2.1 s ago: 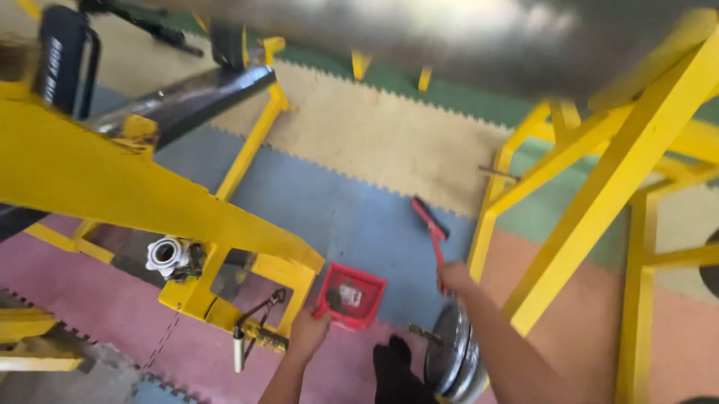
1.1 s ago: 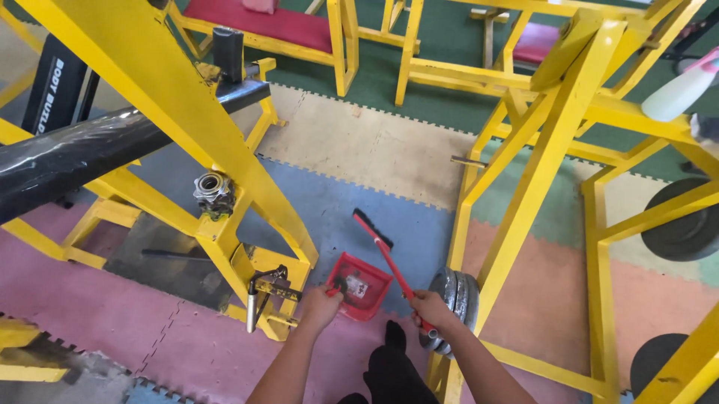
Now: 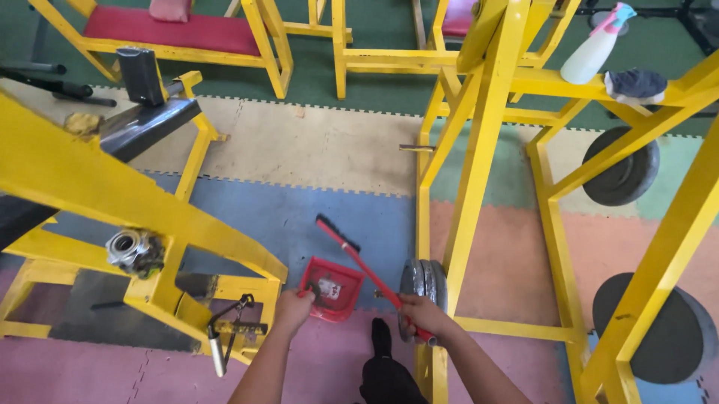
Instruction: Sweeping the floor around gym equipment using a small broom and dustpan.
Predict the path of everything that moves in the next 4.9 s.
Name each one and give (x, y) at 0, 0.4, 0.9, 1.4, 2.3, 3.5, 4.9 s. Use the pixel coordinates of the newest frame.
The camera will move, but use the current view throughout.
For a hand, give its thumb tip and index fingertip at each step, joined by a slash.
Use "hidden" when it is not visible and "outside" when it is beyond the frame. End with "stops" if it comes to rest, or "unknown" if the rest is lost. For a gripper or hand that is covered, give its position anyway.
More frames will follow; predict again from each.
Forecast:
small red broom with black bristles: (362, 265) (394, 244) (380, 261) (423, 210) (414, 204) (397, 187) (363, 158)
red long-handled dustpan: (330, 290) (336, 272) (352, 254) (363, 249) (358, 238) (357, 194) (341, 141)
left hand: (312, 293)/(307, 293) (315, 283)/(312, 282) (336, 262)/(332, 261) (346, 259)/(342, 261) (344, 249)/(342, 251) (339, 205)/(336, 208) (318, 138)/(314, 145)
right hand: (402, 309)/(394, 296) (409, 279)/(405, 280) (407, 301)/(401, 299) (434, 251)/(432, 252) (429, 241)/(424, 242) (403, 225)/(400, 228) (389, 192)/(384, 191)

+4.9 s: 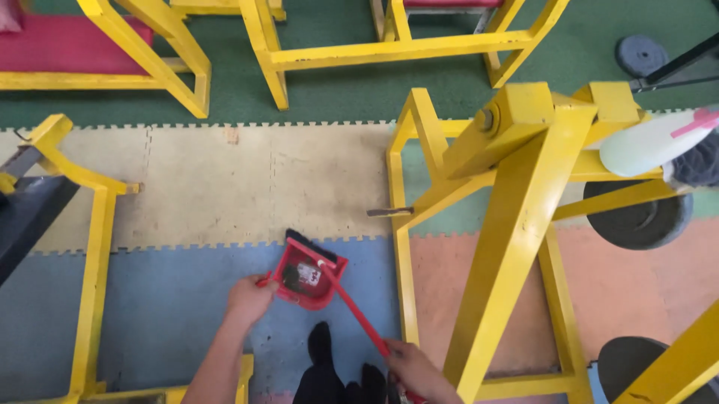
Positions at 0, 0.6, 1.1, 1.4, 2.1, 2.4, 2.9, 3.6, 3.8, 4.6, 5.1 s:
small red broom with black bristles: (342, 293) (332, 260) (305, 244) (303, 222) (349, 122) (343, 163) (357, 100) (329, 161) (328, 136) (282, 179) (308, 117)
red long-handled dustpan: (308, 275) (289, 241) (279, 227) (274, 213) (297, 159) (304, 150) (307, 147) (303, 146) (290, 151) (255, 169) (251, 167)
left hand: (274, 283)/(269, 284) (275, 259)/(268, 255) (269, 246)/(263, 254) (262, 229)/(259, 236) (285, 189)/(283, 196) (300, 168)/(296, 174) (303, 157)/(298, 167) (303, 158)/(299, 167) (266, 179)/(264, 186) (243, 186)/(245, 192) (223, 191)/(218, 194)
right hand: (386, 359)/(377, 344) (339, 315)/(337, 306) (317, 297)/(319, 296) (323, 265)/(322, 268) (358, 158)/(351, 161) (359, 207)/(358, 211) (374, 138)/(371, 142) (366, 192)/(360, 193) (378, 166)/(369, 169) (316, 215)/(312, 215) (348, 144)/(349, 146)

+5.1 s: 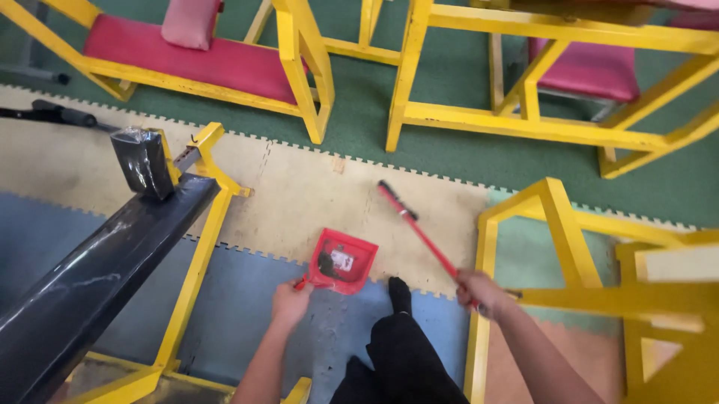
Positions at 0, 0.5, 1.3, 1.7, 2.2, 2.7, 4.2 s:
small red broom with black bristles: (420, 232) (430, 209) (396, 139) (375, 173) (365, 159) (355, 164) (274, 120)
red long-handled dustpan: (343, 261) (347, 233) (355, 191) (326, 185) (318, 176) (270, 187) (192, 137)
left hand: (310, 284)/(302, 281) (337, 253)/(324, 255) (332, 225)/(325, 228) (320, 200)/(307, 208) (308, 192)/(300, 196) (252, 196)/(248, 196) (178, 147)/(175, 157)
right hand: (457, 277)/(459, 282) (441, 247)/(438, 250) (445, 168)/(436, 161) (402, 220)/(407, 218) (423, 177)/(409, 176) (367, 193)/(364, 197) (303, 154)/(302, 153)

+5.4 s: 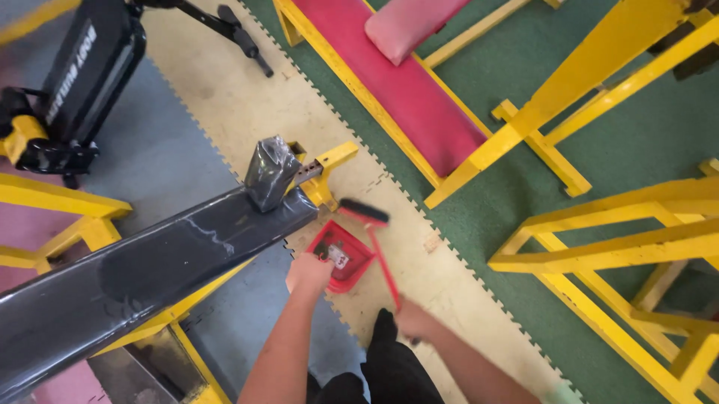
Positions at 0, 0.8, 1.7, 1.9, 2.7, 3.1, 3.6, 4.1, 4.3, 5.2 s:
small red broom with black bristles: (379, 252) (381, 235) (302, 306) (334, 280) (337, 340) (425, 321) (314, 394) outside outside (200, 367)
red long-handled dustpan: (340, 257) (279, 278) (233, 311) (232, 312) (233, 331) (244, 380) (256, 400) outside outside outside
left hand: (332, 262)/(321, 264) (234, 319)/(230, 312) (221, 320)/(217, 321) (223, 321)/(218, 321) (206, 369)/(202, 357) outside/(204, 402) outside outside outside outside
right hand: (400, 316)/(395, 306) (393, 272)/(392, 271) (354, 360)/(351, 339) (359, 324)/(360, 317) (392, 392)/(385, 374) (449, 353)/(453, 355) outside outside outside (249, 391)/(243, 385)

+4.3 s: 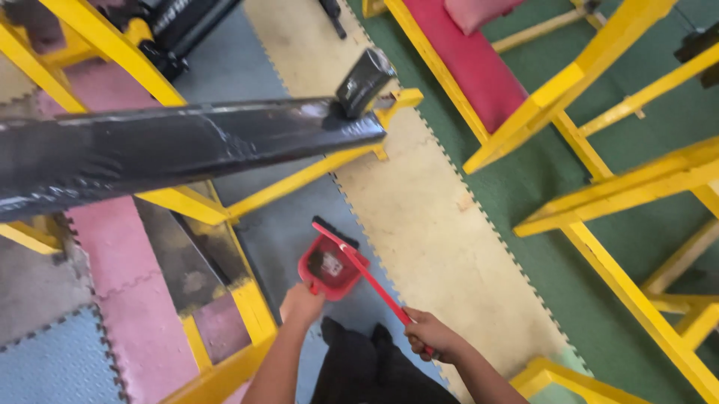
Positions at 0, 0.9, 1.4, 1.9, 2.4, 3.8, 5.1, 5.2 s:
small red broom with black bristles: (366, 274) (299, 222) (327, 270) (320, 222) (327, 266) (304, 292) (397, 300) (409, 278)
red long-handled dustpan: (333, 266) (277, 281) (290, 283) (293, 289) (289, 298) (296, 368) (354, 334) (364, 313)
left hand: (321, 290)/(311, 283) (257, 309)/(249, 311) (282, 299)/(276, 308) (294, 308)/(287, 312) (301, 333)/(294, 337) (308, 397)/(306, 403) (361, 367)/(352, 368) (366, 347)/(355, 346)
right hand: (406, 330)/(399, 304) (339, 250)/(331, 248) (383, 282)/(366, 270) (369, 236)/(357, 237) (387, 255)/(370, 252) (361, 273)/(342, 271) (438, 303)/(448, 304) (442, 282)/(450, 283)

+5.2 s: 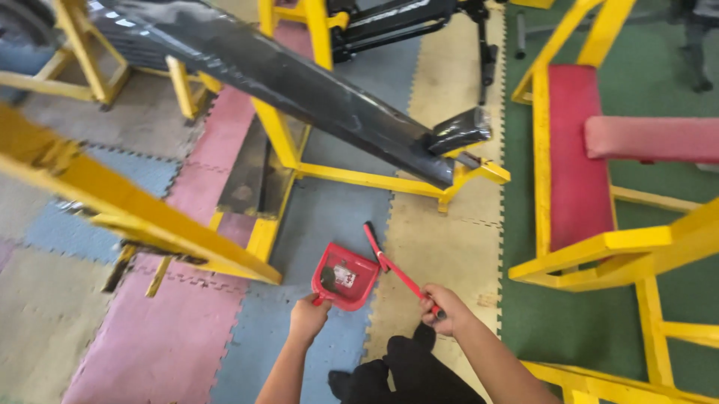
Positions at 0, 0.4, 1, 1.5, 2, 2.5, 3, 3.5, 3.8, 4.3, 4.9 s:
small red broom with black bristles: (397, 270) (489, 247) (506, 243) (552, 221) (513, 251) (609, 300) outside (686, 354) (624, 336) (703, 342) (620, 325)
red long-handled dustpan: (345, 276) (408, 249) (474, 215) (481, 219) (493, 232) (558, 250) (587, 291) (630, 298) (625, 289) stops
left hand: (330, 300)/(323, 298) (391, 265)/(378, 261) (461, 222)/(450, 218) (464, 218)/(453, 218) (487, 233)/(475, 236) (546, 252)/(536, 247) (574, 280)/(563, 275) (615, 299)/(600, 293) (632, 289)/(615, 284) (630, 289)/(610, 282) (635, 287)/(617, 278)
right hand: (422, 291)/(428, 295) (517, 274)/(523, 281) (508, 293)/(505, 281) (569, 285)/(563, 272) (512, 310)/(504, 296) (618, 358)/(615, 353) (689, 381)/(689, 383) (649, 378)/(643, 372) (592, 384)/(594, 380) (673, 381)/(665, 372) (612, 391)/(610, 380)

